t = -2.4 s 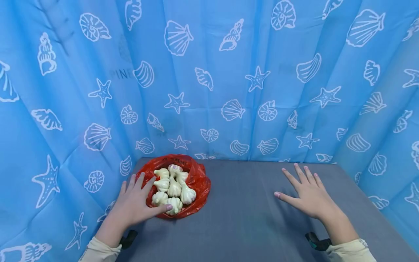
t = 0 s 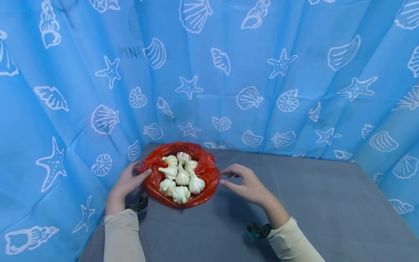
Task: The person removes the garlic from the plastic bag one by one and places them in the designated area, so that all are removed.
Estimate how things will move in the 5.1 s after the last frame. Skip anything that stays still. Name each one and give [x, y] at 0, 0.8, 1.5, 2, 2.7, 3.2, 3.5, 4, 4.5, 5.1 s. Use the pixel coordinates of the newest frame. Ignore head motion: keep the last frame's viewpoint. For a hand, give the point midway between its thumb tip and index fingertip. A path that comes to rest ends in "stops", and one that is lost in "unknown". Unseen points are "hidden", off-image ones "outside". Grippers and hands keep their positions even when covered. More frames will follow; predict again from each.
white garlic bulb: [196, 185] [196, 185] [196, 182] [197, 181] [220, 169] [248, 165] [266, 163] [284, 164] [287, 169] [293, 169]
right hand: [224, 179] [198, 178] [197, 180] [198, 178] [224, 166] [253, 163] [272, 161] [290, 161] [293, 165] [296, 166]

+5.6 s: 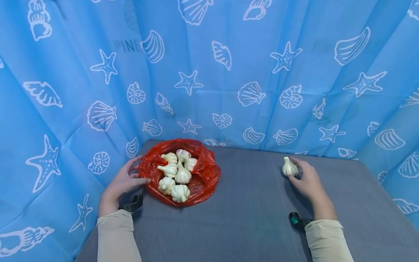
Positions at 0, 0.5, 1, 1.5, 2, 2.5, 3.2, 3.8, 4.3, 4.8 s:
white garlic bulb: [181, 193] [181, 193] [181, 193] [181, 193] [181, 193] [181, 193] [181, 193] [180, 193] [183, 193] [195, 185]
right hand: [295, 167] [294, 165] [285, 160] [252, 161] [212, 181] [189, 195] [185, 201] [186, 199] [188, 195] [198, 181]

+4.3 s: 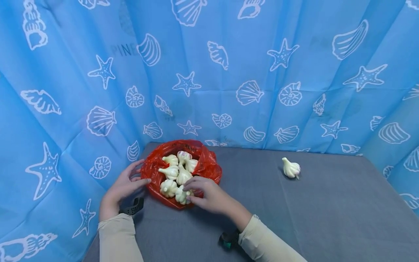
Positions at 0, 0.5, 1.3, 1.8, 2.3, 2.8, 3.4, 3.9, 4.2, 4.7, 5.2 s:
white garlic bulb: [184, 195] [196, 186] [219, 172] [240, 171] [258, 170] [268, 170] [272, 172] stops
right hand: [189, 196] [199, 182] [222, 166] [245, 166] [262, 164] [271, 162] stops

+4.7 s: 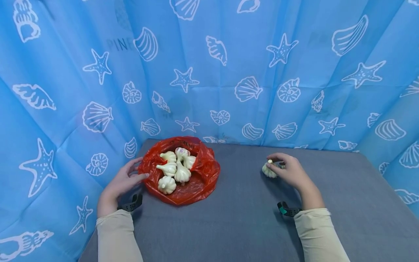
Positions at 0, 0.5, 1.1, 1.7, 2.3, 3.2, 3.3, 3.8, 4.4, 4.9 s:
white garlic bulb: [270, 170] [269, 170] [269, 170] [249, 174] stops
right hand: [271, 162] [271, 162] [271, 162] [271, 162] [268, 163] [234, 167] [228, 168] [198, 175] [176, 183] [167, 187]

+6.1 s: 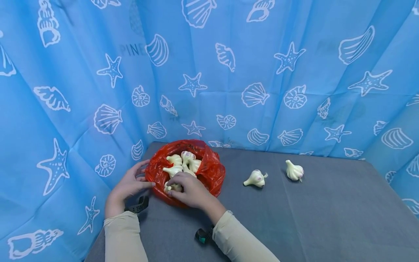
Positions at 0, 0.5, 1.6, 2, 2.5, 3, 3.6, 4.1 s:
white garlic bulb: [173, 188] [174, 187] [216, 180] [233, 178] [265, 170] [276, 170] [278, 175] [276, 177]
right hand: [172, 190] [175, 184] [221, 176] [241, 174] [274, 165] [284, 163] [282, 168] [280, 170]

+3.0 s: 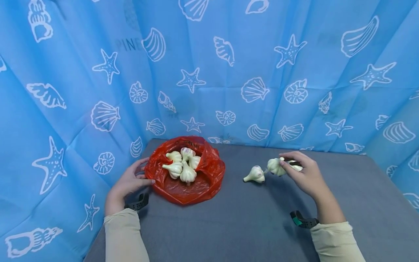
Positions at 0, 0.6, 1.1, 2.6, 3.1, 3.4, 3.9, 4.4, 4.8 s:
white garlic bulb: [276, 167] [278, 171] [276, 173] [273, 175] stops
right hand: [284, 160] [283, 165] [280, 166] [274, 170] [273, 171] [272, 171] [270, 170] [250, 171] [229, 170]

